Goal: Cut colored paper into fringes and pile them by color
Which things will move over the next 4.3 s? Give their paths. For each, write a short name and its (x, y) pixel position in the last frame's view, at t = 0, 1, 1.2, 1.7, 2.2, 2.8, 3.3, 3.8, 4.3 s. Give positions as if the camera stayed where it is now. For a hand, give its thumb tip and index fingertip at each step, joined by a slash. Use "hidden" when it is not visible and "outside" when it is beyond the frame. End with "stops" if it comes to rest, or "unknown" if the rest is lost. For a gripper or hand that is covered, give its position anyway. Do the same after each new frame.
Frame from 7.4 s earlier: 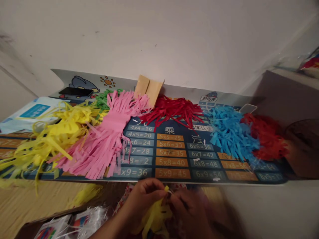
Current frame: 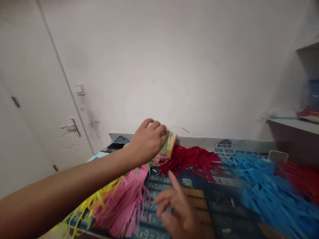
light green fringed paper sheet: (162, 147) (198, 220) (194, 213) (187, 192) (184, 216) (185, 217) (191, 222) (189, 216) (189, 214)
left hand: (165, 136)/(167, 132) (191, 225)/(195, 214) (190, 222)/(194, 213) (204, 235)/(210, 222) unknown
right hand: (163, 210)/(167, 177) (264, 220)/(255, 201) (208, 235)/(196, 218) (210, 201)/(201, 194) (200, 228)/(188, 219) (202, 236)/(189, 222) outside/(201, 223) (197, 208)/(202, 217) (198, 209)/(203, 219)

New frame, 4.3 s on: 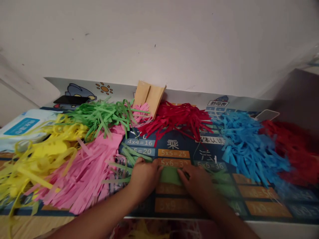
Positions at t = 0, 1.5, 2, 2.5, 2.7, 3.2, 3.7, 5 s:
light green fringed paper sheet: (169, 175) (170, 173) (169, 171) (172, 171) stops
left hand: (160, 166)/(156, 167) (157, 175)/(158, 177) (157, 164)/(154, 171) (165, 177)/(164, 174) (164, 171)/(164, 172) (159, 167)/(158, 170) (162, 171)/(164, 173) (166, 168)/(166, 172)
right hand: (179, 170)/(183, 177) (183, 174)/(183, 179) (182, 169)/(187, 173) (181, 175)/(181, 177) (176, 170)/(177, 169) (185, 169)/(186, 172) (178, 172)/(179, 174) (178, 170)/(179, 172)

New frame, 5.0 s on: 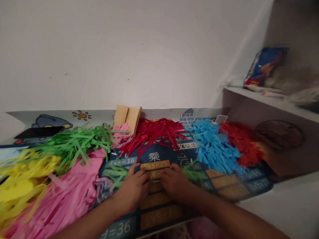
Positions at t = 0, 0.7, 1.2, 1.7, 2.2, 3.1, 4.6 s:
light green fringed paper sheet: (156, 180) outside outside outside outside (127, 203) (134, 192)
left hand: (150, 181)/(151, 184) outside outside unknown
right hand: (162, 180)/(163, 182) outside (165, 206)/(166, 210) (182, 147)/(181, 148) outside (150, 164)/(149, 162) (150, 160)/(150, 157)

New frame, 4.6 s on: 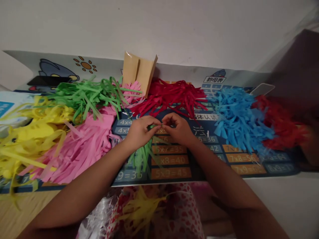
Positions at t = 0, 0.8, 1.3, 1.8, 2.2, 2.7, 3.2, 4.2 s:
light green fringed paper sheet: (143, 151) (143, 154) (144, 156) (141, 156) (155, 220) (153, 212) (98, 235) hidden
thin white string: (173, 195) (173, 195) (173, 195) (173, 195) (173, 195) (171, 193) (187, 199) (222, 211)
left hand: (160, 126)/(161, 127) (158, 126)/(159, 126) (160, 128)/(160, 128) (162, 129)/(162, 127) (172, 199)/(178, 204) (155, 210)/(155, 215) outside (174, 213)/(175, 215)
right hand: (162, 125)/(162, 121) (184, 212)/(180, 215) (167, 211)/(164, 207) (181, 216)/(179, 219) (183, 200)/(177, 198) (181, 210)/(175, 208) (180, 219)/(177, 217) outside/(314, 235)

